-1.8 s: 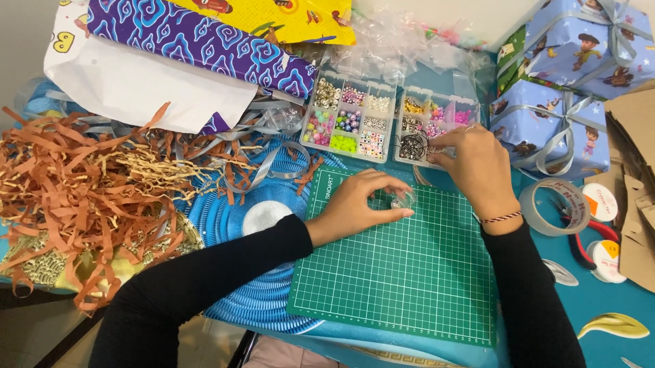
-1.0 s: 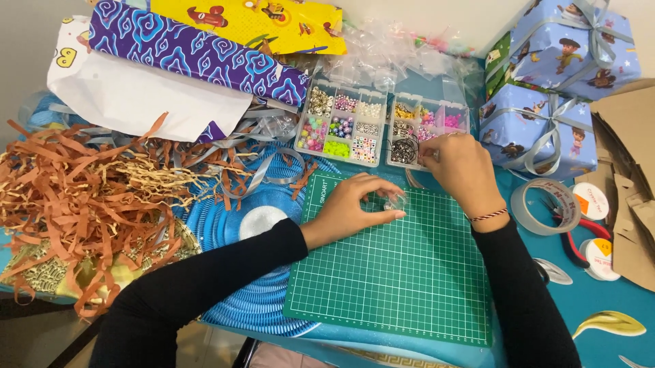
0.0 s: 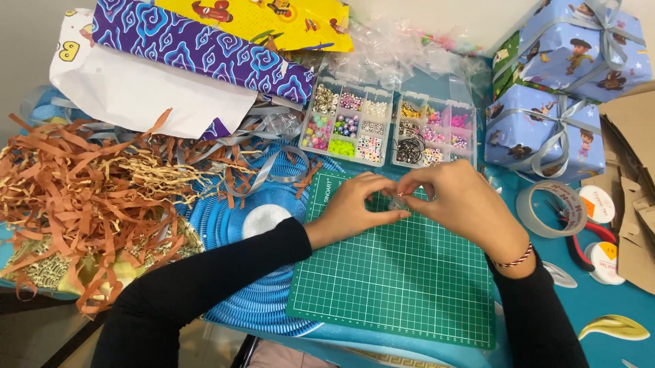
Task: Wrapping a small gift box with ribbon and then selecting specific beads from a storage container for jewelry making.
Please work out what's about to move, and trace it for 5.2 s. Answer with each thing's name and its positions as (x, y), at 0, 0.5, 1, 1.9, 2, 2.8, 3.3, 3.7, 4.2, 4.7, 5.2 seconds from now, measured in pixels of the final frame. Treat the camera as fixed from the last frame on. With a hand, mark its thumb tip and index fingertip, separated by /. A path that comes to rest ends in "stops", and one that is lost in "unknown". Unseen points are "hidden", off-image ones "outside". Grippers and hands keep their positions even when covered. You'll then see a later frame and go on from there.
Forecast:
right hand: (407, 201)/(402, 195) (412, 200)/(402, 193) (439, 161)/(431, 153) (437, 164)/(435, 153) (436, 164)/(434, 156) (449, 150)/(452, 147) (409, 194)/(402, 185) (419, 182)/(419, 182) (423, 183)/(419, 188) (408, 201)/(401, 199) (449, 223)/(433, 208)

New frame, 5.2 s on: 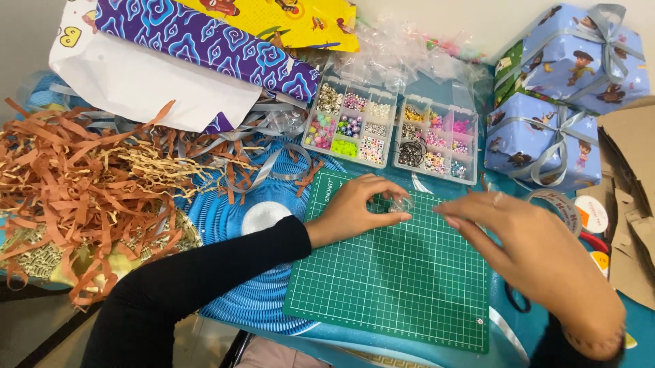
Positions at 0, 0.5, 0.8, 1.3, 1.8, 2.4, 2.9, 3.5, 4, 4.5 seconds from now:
small clear zip bag of beads: (398, 204) (401, 205) (401, 205) (401, 201) (400, 203) (401, 208) (403, 208) (409, 202) (409, 214) (413, 206)
left hand: (406, 218)/(407, 200) (407, 220)/(409, 202) (407, 220)/(409, 200) (404, 215)/(408, 191) (407, 219)/(409, 192) (408, 221)/(414, 204) (404, 227)/(403, 220) (412, 218)/(410, 214) (411, 212)/(410, 214) (409, 203)/(411, 212)
right hand: (452, 227)/(435, 211) (446, 352)/(443, 306) (450, 312)/(446, 266) (452, 230)/(439, 212) (408, 201)/(400, 174) (417, 199)/(411, 202) (423, 195)/(425, 193) (423, 194)/(416, 206) (417, 200)/(417, 216) (423, 197)/(420, 214)

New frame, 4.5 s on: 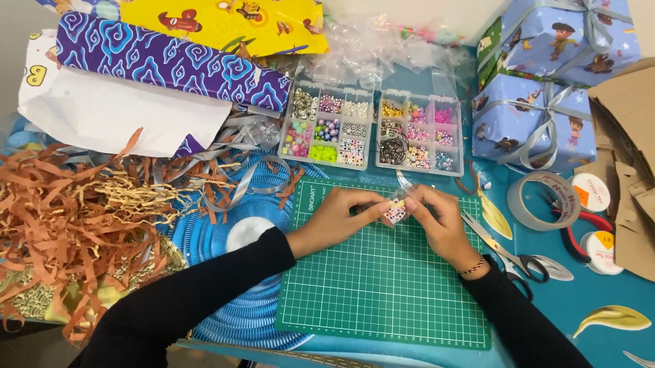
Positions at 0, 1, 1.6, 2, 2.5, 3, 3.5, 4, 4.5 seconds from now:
small clear zip bag of beads: (397, 209) (402, 214) (396, 214) (388, 194) (391, 200) (393, 199) (393, 201) (391, 194) (395, 205)
left hand: (390, 207)/(394, 216) (386, 212)/(394, 213) (387, 219)/(390, 217) (381, 203)/(381, 196) (384, 211)/(383, 203) (384, 208)/(385, 202) (385, 212)/(385, 206) (379, 197)/(382, 198) (387, 217)/(384, 205)
right hand: (406, 198)/(407, 214) (416, 198)/(409, 214) (404, 202)/(401, 212) (394, 208)/(394, 202) (394, 206)/(397, 204) (394, 210)/(397, 203) (394, 211)/(396, 205) (410, 203)/(404, 193) (409, 202)/(406, 193)

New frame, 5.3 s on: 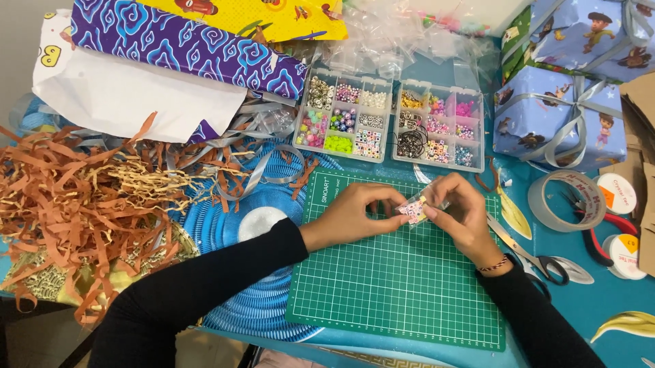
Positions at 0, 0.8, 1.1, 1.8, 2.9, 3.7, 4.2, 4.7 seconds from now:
small clear zip bag of beads: (416, 209) (412, 199) (413, 188) (412, 195) (409, 196) (401, 189) (408, 193) (403, 201)
left hand: (405, 221)/(407, 213) (400, 216)/(397, 211) (401, 208)/(399, 202) (402, 208)/(403, 203) (400, 211)/(401, 197) (395, 201)/(393, 193) (399, 204)/(398, 198) (397, 212)/(396, 205)
right hand: (425, 207)/(438, 206) (411, 214)/(426, 174) (411, 208)/(433, 166) (417, 200)/(419, 180) (415, 201)/(427, 177) (406, 208)/(404, 198) (410, 205)/(411, 200) (409, 213)/(407, 202)

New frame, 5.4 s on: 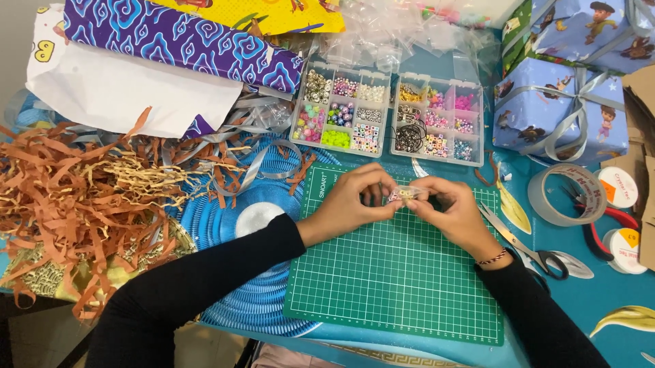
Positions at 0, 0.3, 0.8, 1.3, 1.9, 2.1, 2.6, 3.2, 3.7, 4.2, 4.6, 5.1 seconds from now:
small clear zip bag of beads: (403, 194) (402, 185) (403, 184) (399, 188) (397, 189) (395, 187) (389, 194) (399, 195) (404, 200) (406, 202) (406, 207) (405, 201)
left hand: (396, 205)/(396, 194) (397, 197)/(394, 189) (399, 198)/(394, 191) (398, 206)/(390, 199) (401, 206)/(390, 201) (397, 202)/(383, 201) (397, 209)/(382, 205) (396, 209)/(396, 200) (400, 214)/(399, 208) (401, 208)/(400, 207) (401, 211)/(397, 211) (401, 206)/(399, 204)
right hand: (404, 206)/(400, 188) (411, 196)/(404, 191) (407, 203)/(407, 195) (407, 203)/(405, 198) (404, 201)/(404, 198) (403, 201)/(402, 199) (396, 211)/(399, 208) (401, 207)/(402, 203) (403, 207)/(410, 212) (409, 205)/(415, 213) (403, 212)/(412, 218) (404, 211)/(412, 218)

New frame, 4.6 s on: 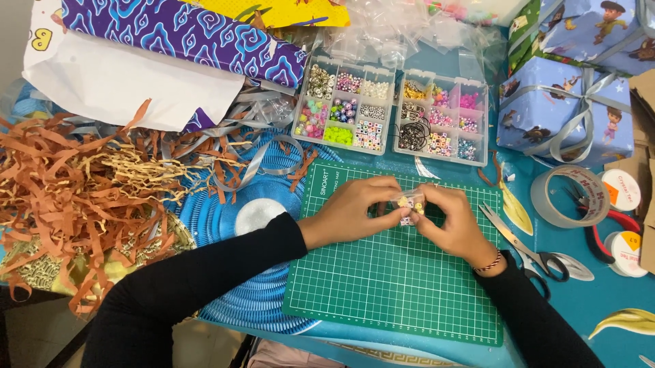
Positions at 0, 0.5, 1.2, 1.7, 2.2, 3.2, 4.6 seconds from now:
left hand: (404, 210)/(400, 210) (404, 204)/(402, 203) (405, 204)/(400, 198) (402, 197)/(393, 198) (402, 197)/(393, 196) (396, 210)/(396, 201) (405, 199)/(403, 206)
right hand: (406, 211)/(415, 217) (407, 210)/(414, 217) (417, 191)/(412, 188) (410, 197)/(410, 193) (409, 197)/(410, 195) (413, 195)/(412, 194) (427, 189)/(423, 194)

